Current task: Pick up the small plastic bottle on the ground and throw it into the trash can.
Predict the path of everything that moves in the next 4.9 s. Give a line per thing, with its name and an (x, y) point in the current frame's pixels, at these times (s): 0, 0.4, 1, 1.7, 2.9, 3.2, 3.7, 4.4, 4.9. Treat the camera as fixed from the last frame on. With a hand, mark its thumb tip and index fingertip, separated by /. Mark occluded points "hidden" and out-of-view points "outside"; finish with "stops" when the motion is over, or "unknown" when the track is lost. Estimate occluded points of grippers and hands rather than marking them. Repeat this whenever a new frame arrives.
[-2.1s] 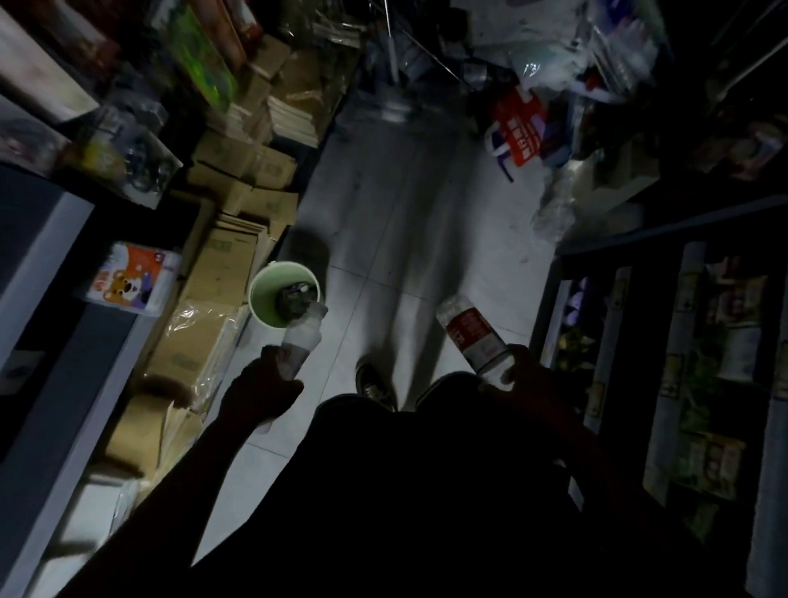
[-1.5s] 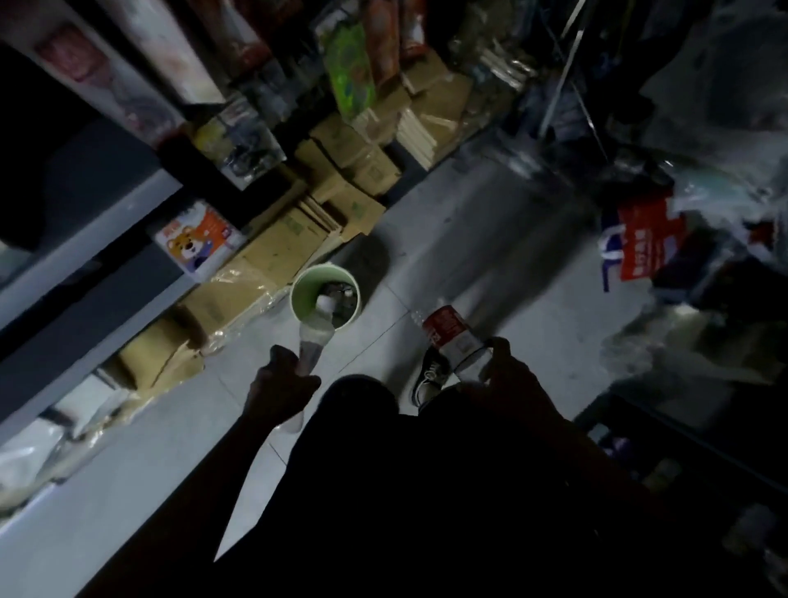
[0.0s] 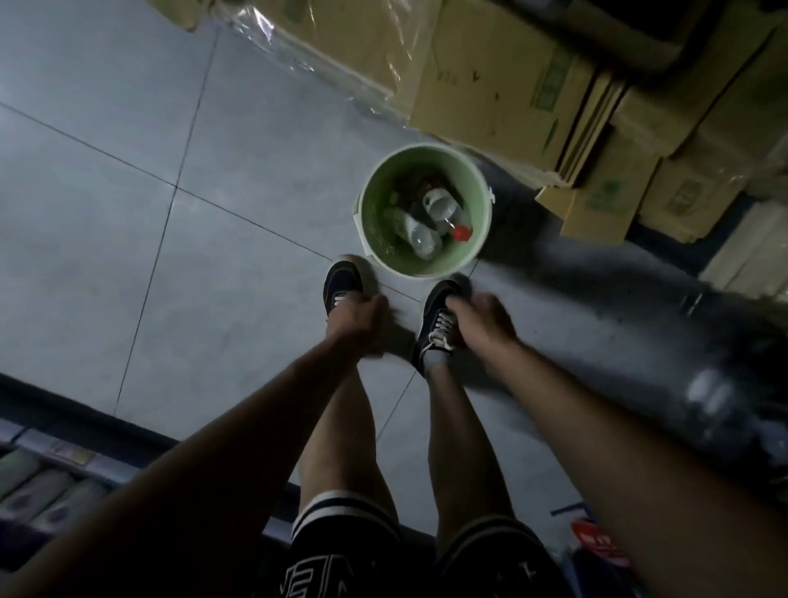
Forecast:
left hand: (381, 306)/(380, 320) (352, 434)/(351, 427) outside outside outside outside unknown
right hand: (447, 301)/(454, 314) (493, 448)/(504, 450) outside outside unknown

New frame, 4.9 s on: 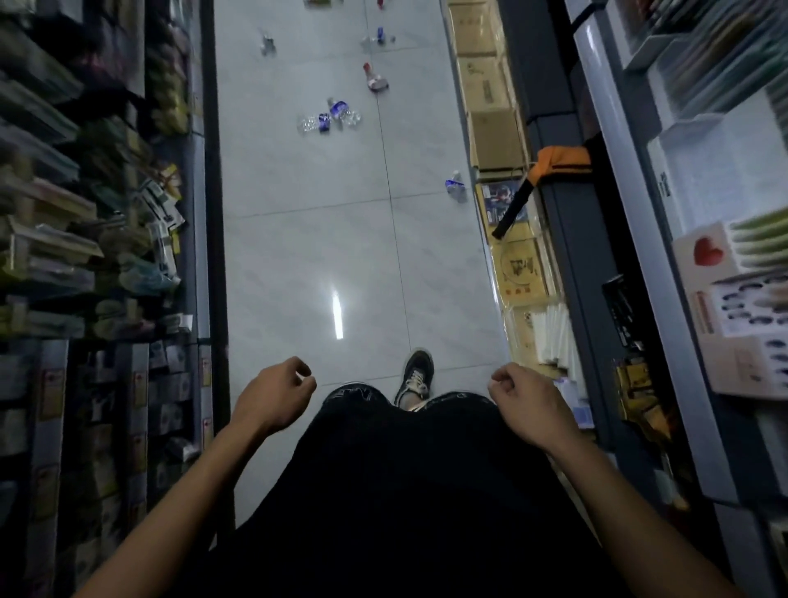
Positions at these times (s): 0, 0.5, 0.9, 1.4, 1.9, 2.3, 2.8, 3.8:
small blue-label water bottle: (454, 186) (454, 186) (454, 186) (454, 186) (454, 186) (454, 186) (454, 186) (383, 143)
left hand: (310, 376)/(309, 375) (297, 292)/(297, 299) (283, 146)/(286, 156) (288, 26)/(289, 39) outside outside (381, 106)/(379, 110) (340, 130)/(337, 133)
right hand: (493, 384)/(493, 385) (458, 192)/(458, 199) (445, 125)/(448, 131) (440, 32)/(440, 41) outside (411, 12)/(413, 25) (429, 149)/(440, 154) (379, 146)/(386, 145)

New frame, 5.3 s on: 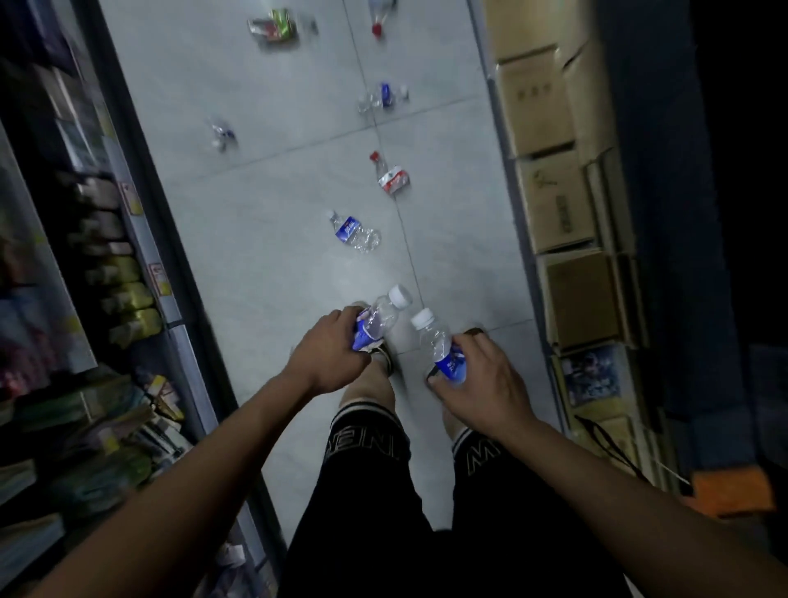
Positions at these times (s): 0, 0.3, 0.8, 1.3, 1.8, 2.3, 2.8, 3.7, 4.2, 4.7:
small blue-label water bottle: (447, 355) (506, 431) outside outside outside outside outside outside outside outside
blue-label water bottle: (368, 328) (369, 352) (355, 366) (444, 562) outside outside outside outside outside outside
left hand: (360, 356)/(364, 323) (355, 391)/(358, 356) (321, 407)/(339, 388) outside outside outside outside outside outside outside
right hand: (434, 382)/(449, 352) (484, 447)/(502, 416) (449, 592)/(483, 588) outside outside outside outside outside outside outside

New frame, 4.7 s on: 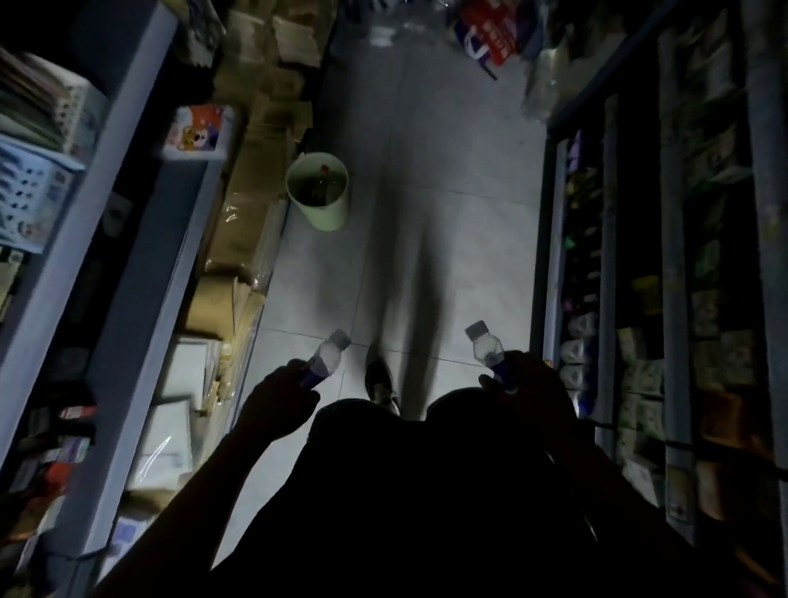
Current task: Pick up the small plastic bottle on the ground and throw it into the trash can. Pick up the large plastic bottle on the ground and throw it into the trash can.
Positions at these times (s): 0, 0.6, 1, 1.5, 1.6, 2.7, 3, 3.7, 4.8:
small blue-label water bottle: (497, 361) (524, 164) (456, 43) (355, 60) (344, 78) (309, 154) (309, 154) hidden hidden
blue-label water bottle: (316, 366) (345, 220) (321, 198) (300, 176) (304, 179) (310, 187) stops
left hand: (313, 392)/(308, 375) (358, 203)/(349, 193) (334, 164)/(320, 162) (303, 121)/(289, 121) (304, 132)/(291, 130) (321, 179)/(322, 181) (317, 137)/(318, 142) (407, 147)/(405, 157) (524, 160)/(524, 173)
right hand: (482, 379)/(495, 364) (507, 203)/(517, 195) (448, 96)/(465, 85) (350, 92)/(363, 90) (346, 111)/(354, 106) (343, 162)/(349, 164) (358, 122)/(361, 129) (381, 63)/(375, 67) (414, 117)/(407, 128)

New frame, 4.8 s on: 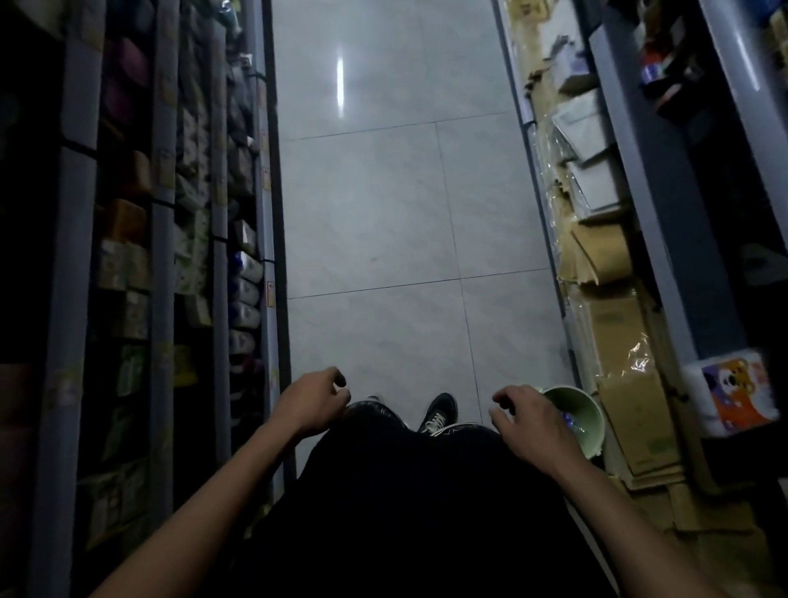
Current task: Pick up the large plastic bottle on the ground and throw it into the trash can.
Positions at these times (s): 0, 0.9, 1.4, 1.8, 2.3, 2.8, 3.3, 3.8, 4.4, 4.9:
left hand: (349, 385)/(344, 382) (319, 190)/(316, 195) (368, 58)/(363, 70) (352, 12)/(348, 28) outside outside outside outside outside outside
right hand: (493, 406)/(495, 399) (464, 181)/(468, 185) (496, 58)/(497, 66) outside outside outside outside outside outside outside

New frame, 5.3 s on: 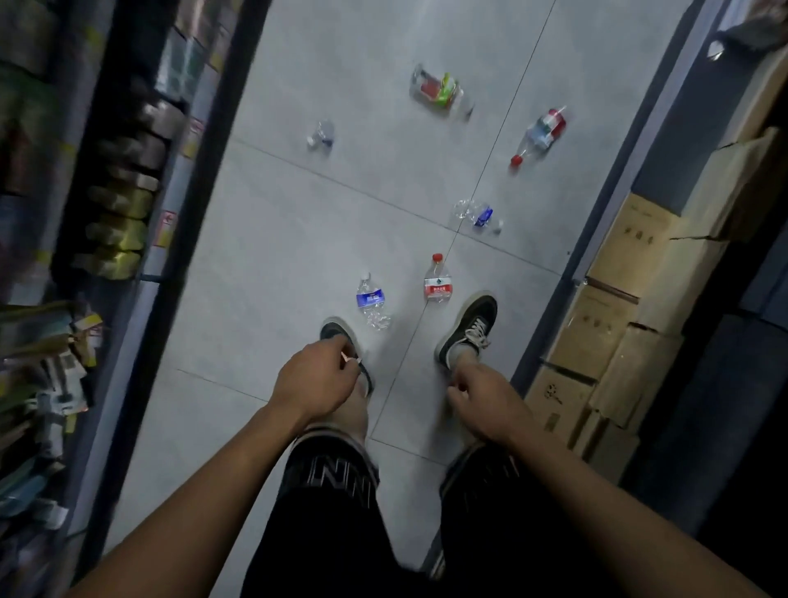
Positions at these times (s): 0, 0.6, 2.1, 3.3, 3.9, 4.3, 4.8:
wide blue-label water bottle: (372, 302) (370, 298) (307, 355) outside outside outside outside
red-and-white-label bottle with red cap: (437, 280) (436, 280) (518, 375) outside outside outside outside
left hand: (358, 356)/(358, 356) (391, 303)/(361, 300) (295, 434)/(282, 338) outside outside outside outside
right hand: (450, 382)/(452, 383) (422, 290)/(453, 279) (495, 444)/(522, 371) outside outside outside outside

